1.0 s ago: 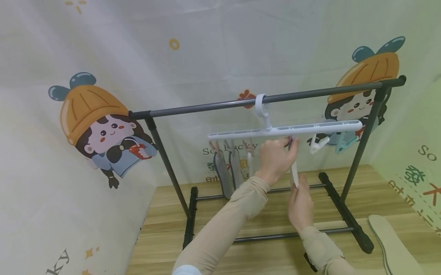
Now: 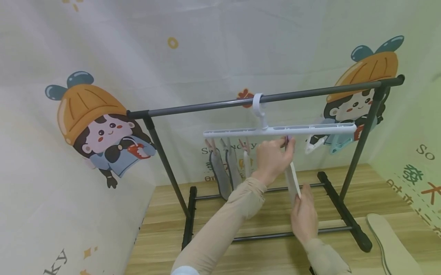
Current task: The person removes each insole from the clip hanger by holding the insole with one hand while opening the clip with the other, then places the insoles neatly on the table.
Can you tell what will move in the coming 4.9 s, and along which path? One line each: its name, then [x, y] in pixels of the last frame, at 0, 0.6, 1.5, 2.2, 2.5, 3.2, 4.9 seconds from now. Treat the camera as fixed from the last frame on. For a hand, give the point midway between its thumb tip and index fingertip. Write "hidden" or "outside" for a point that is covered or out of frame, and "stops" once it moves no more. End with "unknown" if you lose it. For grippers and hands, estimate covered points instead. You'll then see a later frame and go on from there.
white insole: [293, 180] [296, 184] [301, 191] [336, 199] [353, 204] [387, 223] hidden
left hand: [282, 142] [284, 146] [275, 158] [271, 162] [270, 163] [269, 166] [264, 170]
right hand: [289, 186] [291, 190] [296, 194] [331, 204] [346, 212] [382, 225] unknown

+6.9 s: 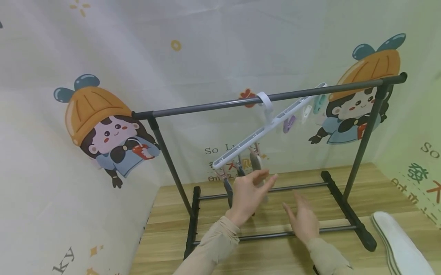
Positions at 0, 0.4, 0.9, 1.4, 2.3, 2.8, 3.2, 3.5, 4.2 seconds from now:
gray and white insole: [257, 165] [257, 165] [257, 165] [258, 178] [259, 175] [260, 177] [260, 177] [259, 179] [257, 182]
white clip hanger: [276, 121] [276, 121] [276, 121] [276, 121] [277, 125] [280, 126] [281, 126] [283, 126] [285, 128]
left hand: [264, 172] [262, 170] [256, 165] [252, 161] [251, 156] stops
right hand: [279, 193] [265, 188] [257, 181] [254, 177] [256, 177] [256, 179] [255, 180] stops

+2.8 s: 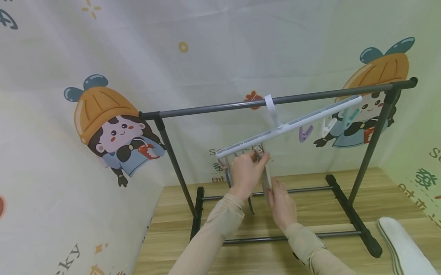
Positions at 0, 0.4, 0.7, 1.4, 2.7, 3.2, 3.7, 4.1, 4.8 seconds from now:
gray and white insole: [267, 180] [266, 180] [265, 181] [264, 185] [276, 186] [287, 191] [308, 191] [321, 192] [341, 190]
left hand: [258, 156] [258, 154] [257, 153] [255, 154] [253, 154] [253, 153] [252, 154] [250, 154] [253, 172]
right hand: [260, 180] [259, 182] [258, 183] [256, 184] [273, 191] [284, 194] [303, 194] [315, 195] [335, 195]

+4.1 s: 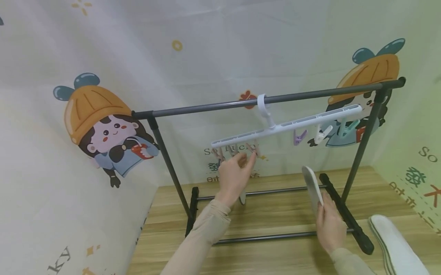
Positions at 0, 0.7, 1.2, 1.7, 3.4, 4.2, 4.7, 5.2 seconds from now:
gray and white insole: [314, 192] [334, 190] [355, 191] [386, 194] hidden [392, 242] [396, 245] [397, 245]
left hand: [245, 154] [247, 172] [250, 178] [251, 185] [255, 198] [255, 199] [253, 200] [249, 196]
right hand: [309, 194] [329, 194] [346, 196] [375, 203] unknown

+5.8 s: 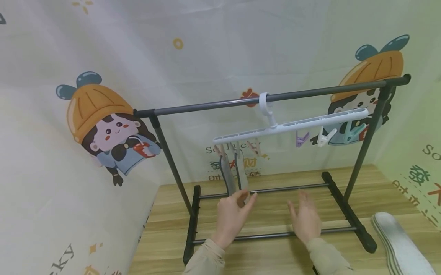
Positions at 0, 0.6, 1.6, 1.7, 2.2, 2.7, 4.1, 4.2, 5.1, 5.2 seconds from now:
left hand: [246, 188] [236, 178] [227, 165] [227, 164] [228, 157] [230, 152] [234, 146] [234, 146] [235, 149] [234, 150]
right hand: [284, 192] [260, 188] [243, 179] [241, 177] [236, 172] [235, 168] [238, 170] stops

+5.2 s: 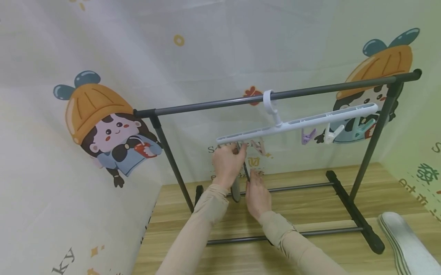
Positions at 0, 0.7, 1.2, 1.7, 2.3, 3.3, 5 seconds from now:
dark blue and gray insole: [247, 171] [251, 173] [261, 176] [272, 179] [287, 182] [312, 179] [398, 217]
white clip hanger: [291, 125] [289, 126] [290, 128] [287, 128] [280, 127] stops
left hand: [237, 150] [236, 149] [233, 149] [233, 150] [231, 152] [235, 176] [240, 194]
right hand: [242, 173] [248, 178] [258, 182] [269, 184] [283, 187] [306, 184] [389, 202]

